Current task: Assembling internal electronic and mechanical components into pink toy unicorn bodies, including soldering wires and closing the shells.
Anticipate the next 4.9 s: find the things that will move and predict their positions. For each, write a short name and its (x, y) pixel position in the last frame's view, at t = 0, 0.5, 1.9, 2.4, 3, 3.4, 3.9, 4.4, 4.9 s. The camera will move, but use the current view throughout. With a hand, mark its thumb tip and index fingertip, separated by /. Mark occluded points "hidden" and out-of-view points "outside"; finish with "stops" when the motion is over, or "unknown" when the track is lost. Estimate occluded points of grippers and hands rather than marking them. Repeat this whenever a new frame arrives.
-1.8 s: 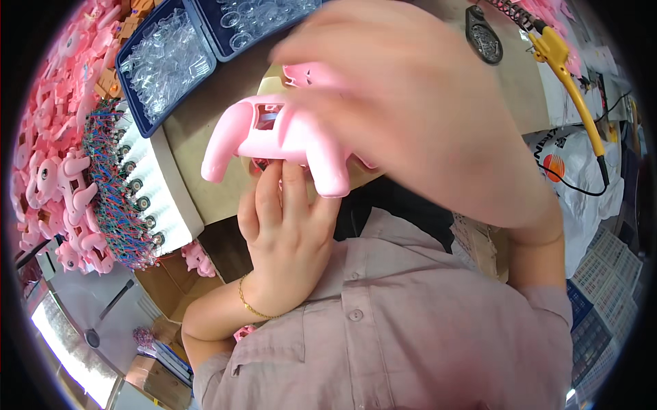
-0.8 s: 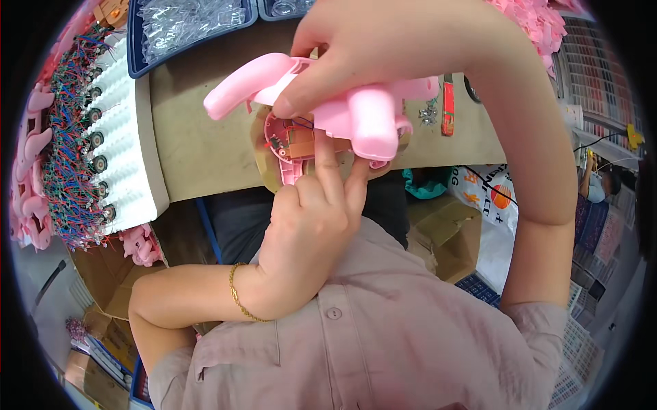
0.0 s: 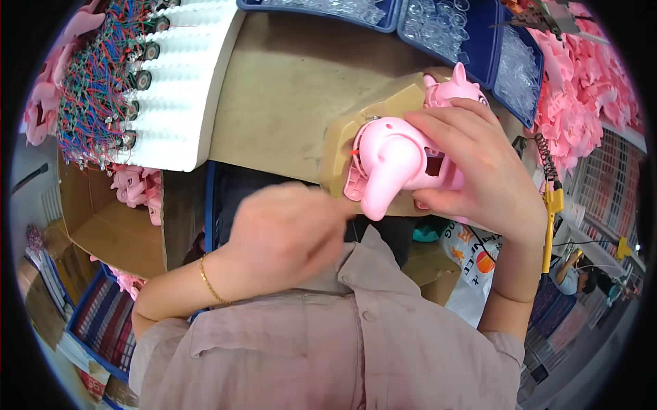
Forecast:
pink unicorn shell half with legs: (413, 152) (409, 150) (440, 149) (440, 140) (436, 146) (441, 240) (495, 271) (494, 231) (483, 258)
pink unicorn shell half with wired mechanism: (357, 179) (357, 179) hidden hidden hidden (417, 171) (455, 198) (474, 178) (468, 198)
left hand: (329, 221)/(349, 205) (326, 183)/(348, 149) (395, 186)/(434, 138) (420, 192)/(441, 144) (408, 200)/(421, 139) (391, 254)/(414, 207) (428, 230)/(463, 176) (432, 246)/(489, 151) (429, 302)/(478, 178)
right hand: (430, 190)/(411, 120) (430, 193)/(410, 123) (468, 191)/(455, 193) (448, 65)/(449, 68) (457, 117)/(466, 100) (448, 307)/(533, 178) (604, 249)/(558, 222) (560, 287)/(550, 152) (573, 285)/(562, 163)

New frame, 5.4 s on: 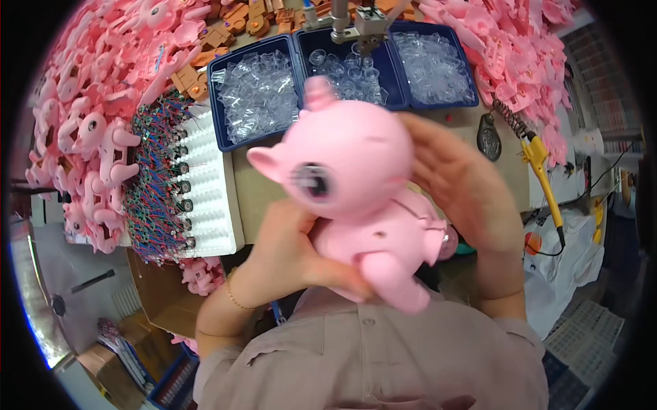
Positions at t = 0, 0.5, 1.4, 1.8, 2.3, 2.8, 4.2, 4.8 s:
pink unicorn shell half with legs: (354, 223) (382, 247) (362, 285) (337, 254) (231, 272) hidden hidden hidden
pink unicorn shell half with wired mechanism: (429, 215) (422, 249) (403, 286) (389, 285) hidden hidden hidden hidden
empty pink unicorn shell half: hidden hidden hidden hidden hidden hidden (543, 62) (360, 189)
orange plastic gearbox: hidden hidden hidden hidden hidden hidden outside (241, 135)
left hand: (381, 291)/(367, 178) (370, 275)/(360, 219) (372, 304)/(383, 266) (319, 321)/(324, 245) (232, 280)/(228, 277) (240, 278)/(229, 263) (260, 11)/(240, 6) (207, 102)/(237, 100)
right hand: (438, 196)/(387, 125) (426, 260)/(385, 235) (398, 298)/(374, 282) (374, 227)/(359, 215) (357, 237)/(352, 235) (372, 218)/(366, 214) (580, 82)/(584, 70) (367, 219)/(362, 176)

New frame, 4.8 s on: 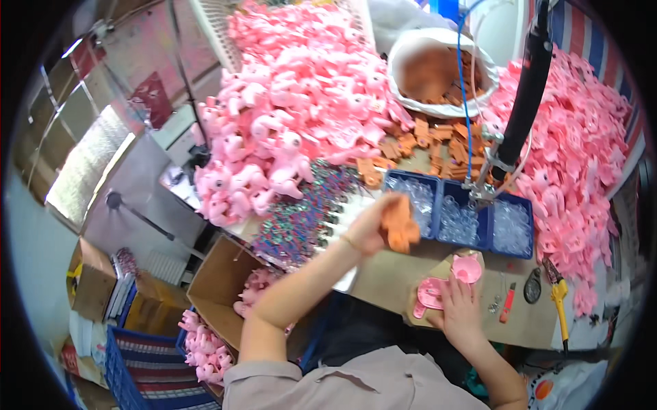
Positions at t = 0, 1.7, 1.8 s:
orange plastic gearbox: (400, 223) (445, 317) (446, 317)
left hand: (394, 195)/(407, 203) (426, 329)/(444, 303) (426, 330)/(444, 303)
right hand: (435, 313)/(446, 282) (457, 326)/(460, 300) (453, 323)/(456, 298)

